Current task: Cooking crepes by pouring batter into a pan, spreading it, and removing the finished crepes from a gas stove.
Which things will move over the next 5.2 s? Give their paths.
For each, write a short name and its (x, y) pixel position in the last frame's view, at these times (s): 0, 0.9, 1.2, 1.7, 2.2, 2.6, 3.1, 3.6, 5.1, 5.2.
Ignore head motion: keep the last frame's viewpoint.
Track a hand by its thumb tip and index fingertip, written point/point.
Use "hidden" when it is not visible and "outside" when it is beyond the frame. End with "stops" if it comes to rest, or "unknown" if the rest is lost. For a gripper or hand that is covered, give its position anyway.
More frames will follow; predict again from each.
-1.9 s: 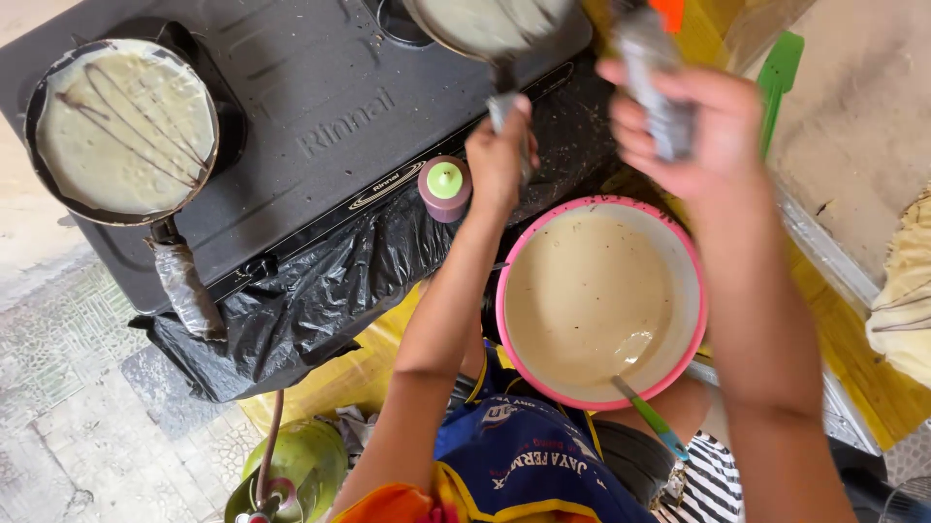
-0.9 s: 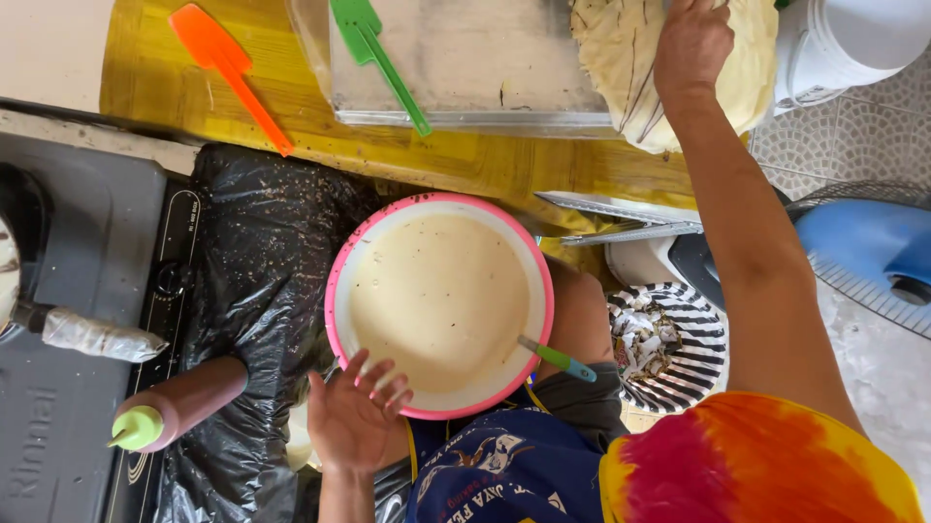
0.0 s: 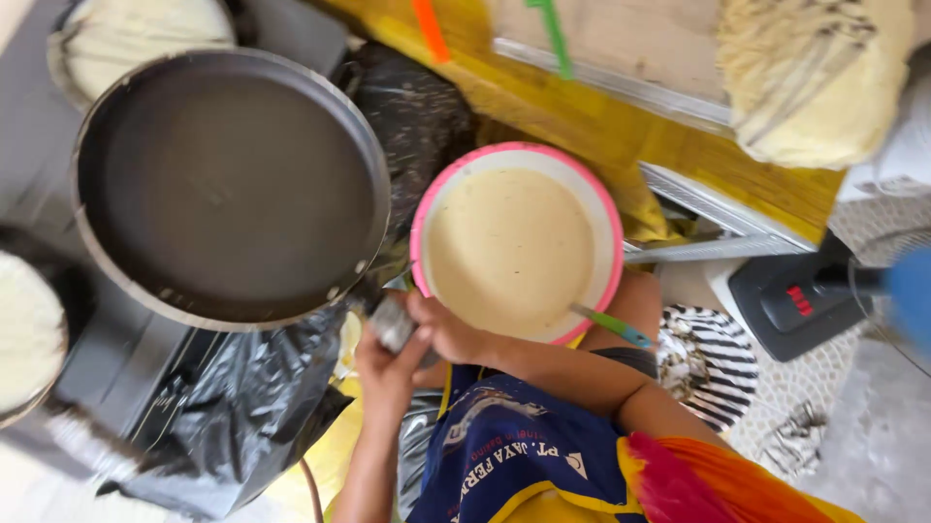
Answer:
black frying pan with wrapped handle: (233, 189) (512, 291) (555, 282) (471, 250) (93, 366) (434, 243) (476, 249) (478, 254) (513, 264) (525, 272)
squeeze bottle with green cap: hidden (578, 325) (636, 361) (597, 244) (304, 234) (296, 238) stops
ladle with green handle: (601, 320) (601, 320) (601, 320) (601, 320) (601, 320) (587, 322) (615, 254) (587, 261) (564, 236) (561, 243)
left hand: (425, 337)/(393, 307) (480, 387)/(464, 402) (518, 378)/(505, 384) (451, 381)/(443, 389) (297, 453)/(288, 448) (429, 366)/(409, 368) (440, 345)/(413, 345) (449, 323)/(431, 350) (482, 312)/(475, 327) (489, 328)/(478, 339)
right hand: (412, 291)/(401, 307) (559, 345)/(561, 269) (617, 377)/(624, 312) (568, 255)/(606, 195) (304, 264)/(307, 209) (575, 361)/(592, 350) (670, 289)/(667, 287) (670, 325)/(662, 289) (626, 310)/(629, 279) (624, 313)/(628, 283)

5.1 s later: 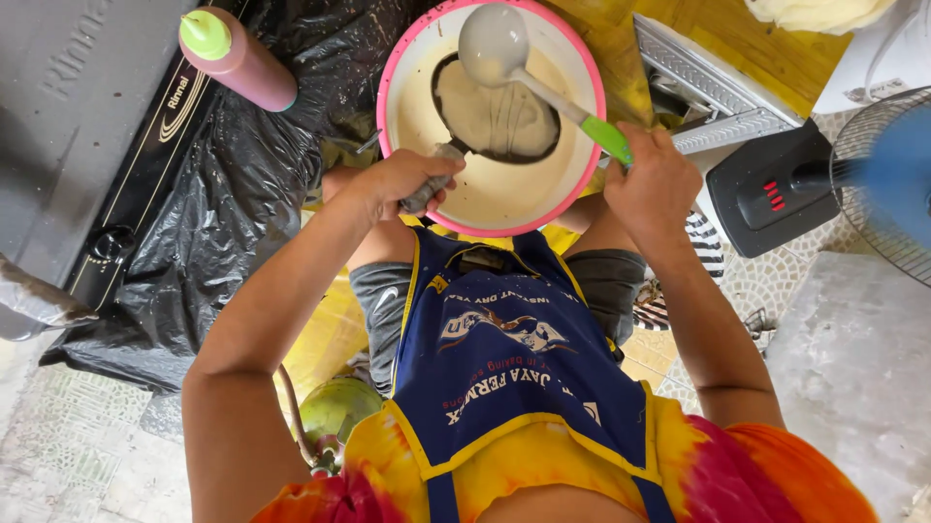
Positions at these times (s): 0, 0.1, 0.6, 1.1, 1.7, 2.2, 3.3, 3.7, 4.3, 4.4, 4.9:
black frying pan with wrapped handle: (496, 109) (508, 119) (534, 92) (546, 119) (515, 104) (444, 83) hidden hidden outside stops
black frying pan with wrapped handle: outside outside outside outside outside outside outside outside outside outside (102, 196)
squeeze bottle with green cap: (240, 61) (240, 61) (240, 61) (240, 61) (240, 61) (240, 61) (240, 61) (240, 61) (240, 61) (240, 61) (245, 80)
ladle with green handle: (553, 96) (551, 105) (601, 69) (579, 187) (556, 206) hidden (572, 215) stops
left hand: (461, 164)/(453, 186) (468, 182)/(456, 198) (480, 206)/(469, 218) (420, 204)/(417, 196) (424, 200)/(417, 201) (366, 207)/(371, 197) unknown
right hand: (616, 163)/(623, 126) (613, 168)/(621, 133) (654, 163)/(670, 123) (611, 200)/(612, 194) (573, 218)/(580, 200) outside/(47, 284) outside outside outside outside/(524, 18) (234, 137)/(245, 28)

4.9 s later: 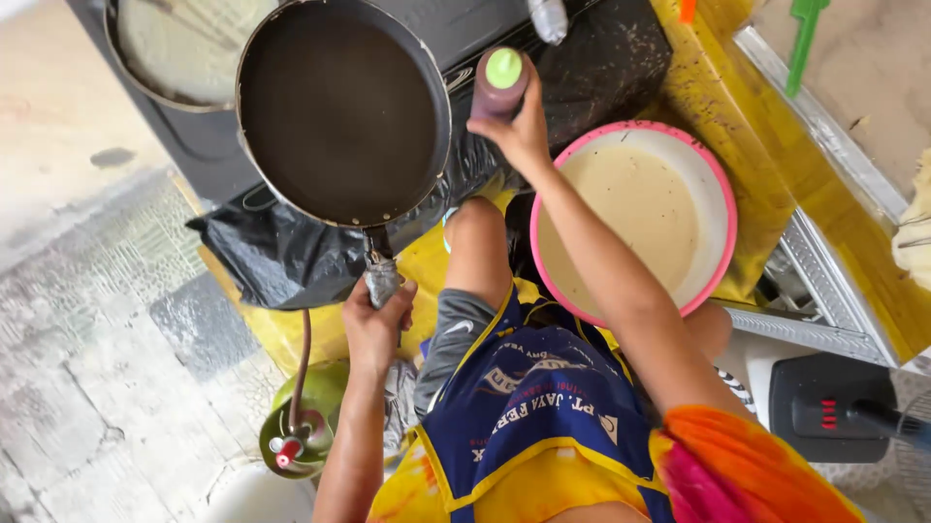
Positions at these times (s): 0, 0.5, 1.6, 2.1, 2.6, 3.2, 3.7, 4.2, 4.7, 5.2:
black frying pan with wrapped handle: (343, 113) (581, 202) (317, 107) (568, 166) (632, 194) (644, 178) (622, 167) (688, 183) (694, 219) (703, 220)
squeeze bottle with green cap: (499, 90) (682, 279) (539, 97) (489, 86) stops
ladle with green handle: (660, 324) (660, 324) (660, 324) (697, 303) (740, 278) (711, 235) (725, 189) (701, 231) (728, 229) (757, 237)
left hand: (411, 284)/(398, 296) (529, 300)/(513, 317) (383, 291)/(385, 318) (502, 291)/(486, 306) (553, 264)/(519, 259) (576, 229)/(559, 248) (554, 251)/(554, 269) (619, 230)/(606, 257) (607, 269)/(586, 279) (603, 277)/(587, 289)
right hand: (467, 124)/(527, 57) (632, 281)/(664, 249) (511, 114)/(561, 53) (633, 310)/(657, 287) (794, 321)/(788, 323) (776, 318)/(790, 284) (780, 280)/(800, 242) (751, 312)/(767, 279) (750, 315)/(772, 290) (770, 315)/(798, 298)

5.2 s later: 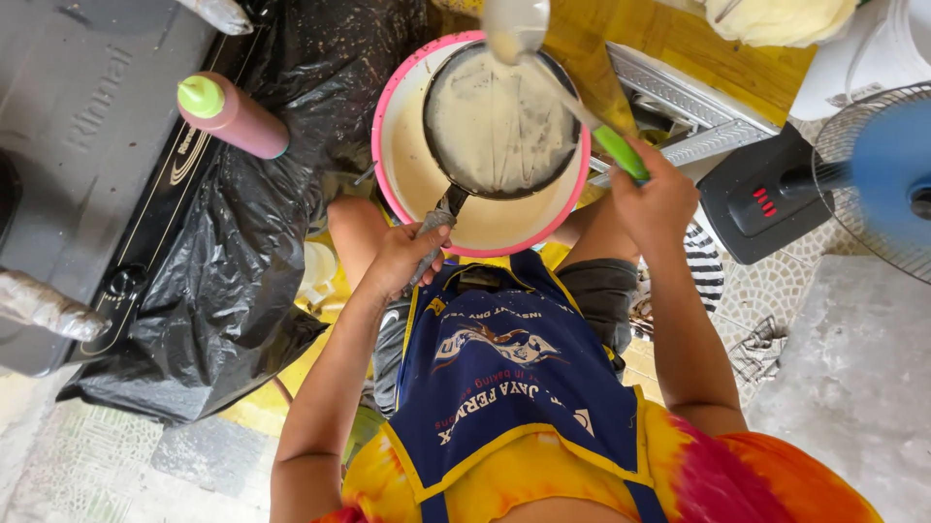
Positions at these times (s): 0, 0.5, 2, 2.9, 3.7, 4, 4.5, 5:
black frying pan with wrapped handle: hidden hidden outside outside outside outside outside (220, 187)
black frying pan with wrapped handle: (502, 121) (473, 121) (459, 133) outside outside outside outside hidden
squeeze bottle with green cap: (233, 116) (233, 116) (233, 116) (233, 116) (233, 116) (233, 116) (233, 116) (352, 105)
ladle with green handle: (570, 102) (588, 152) (569, 226) stops
left hand: (446, 228)/(447, 244) (420, 229)/(393, 231) (426, 221)/(417, 241) outside outside (386, 26)/(450, 23) (270, 292)/(250, 284) (313, 306)/(314, 326)
right hand: (613, 171)/(626, 140) (620, 205)/(630, 189) outside (679, 21)/(626, 20) outside outside (276, 150)/(274, 141) (330, 96)/(349, 38)

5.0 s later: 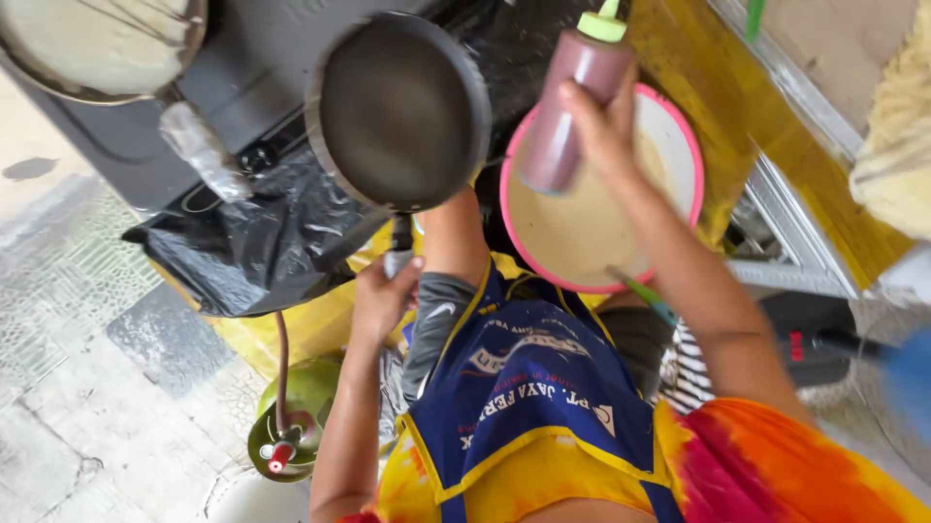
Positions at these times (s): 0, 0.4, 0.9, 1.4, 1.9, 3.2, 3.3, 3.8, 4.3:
black frying pan with wrapped handle: (397, 113) (634, 198) (637, 175) (213, 133) (556, 169) (610, 127) (594, 111) (569, 95) (659, 156)
squeeze bottle with green cap: (572, 105) (726, 217) (737, 264) (444, 67) stops
ladle with green handle: (637, 291) (637, 291) (637, 291) (635, 286) (633, 281) (695, 162) (706, 144) (695, 148) (698, 171)
left hand: (419, 259)/(410, 278) (569, 286)/(550, 296) (568, 277)/(547, 289) (366, 312)/(358, 324) (509, 298)/(493, 300) (555, 189)/(535, 216) (544, 180)/(530, 210) (547, 221)/(544, 234) (592, 187)/(573, 217)
right hand: (567, 89)/(606, 48) (680, 221)/(728, 181) (687, 251)/(715, 226) (419, 94)/(459, 17) (648, 265)/(680, 262) (761, 254)/(772, 215) (768, 238)/(784, 200) (767, 240)/(779, 210) (752, 260)/(771, 229)

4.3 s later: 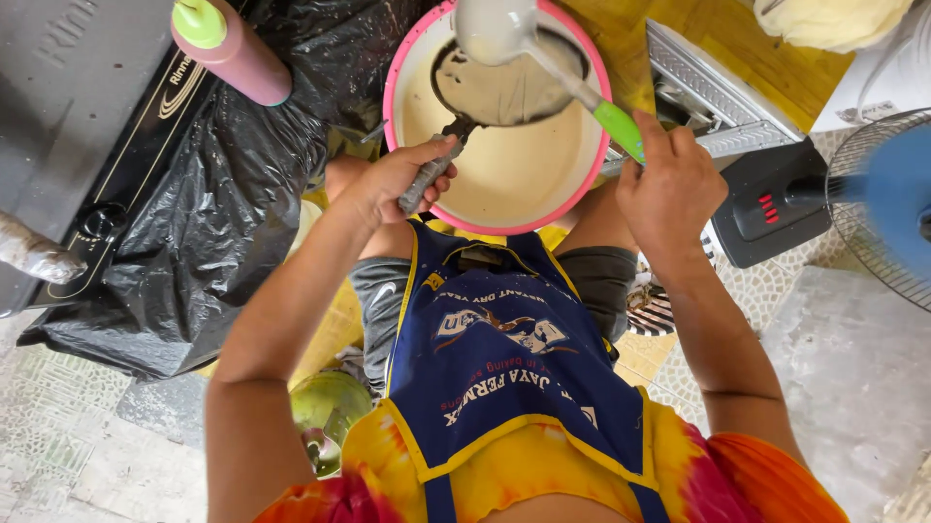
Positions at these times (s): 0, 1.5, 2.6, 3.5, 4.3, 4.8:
black frying pan with wrapped handle: (509, 76) (578, 71) (535, 100) (487, 81) outside hidden
ladle with green handle: (560, 76) (621, 50) (562, 188) hidden (567, 209) (567, 209)
left hand: (451, 136)/(451, 172) (508, 219)/(497, 227) (425, 195)/(408, 177) (407, 201)/(422, 226) outside/(36, 225) unknown
right hand: (639, 155)/(641, 116) (693, 162)/(703, 107) (590, 215)/(593, 219) (2, 259)/(51, 252) (449, 121)/(391, 116) outside

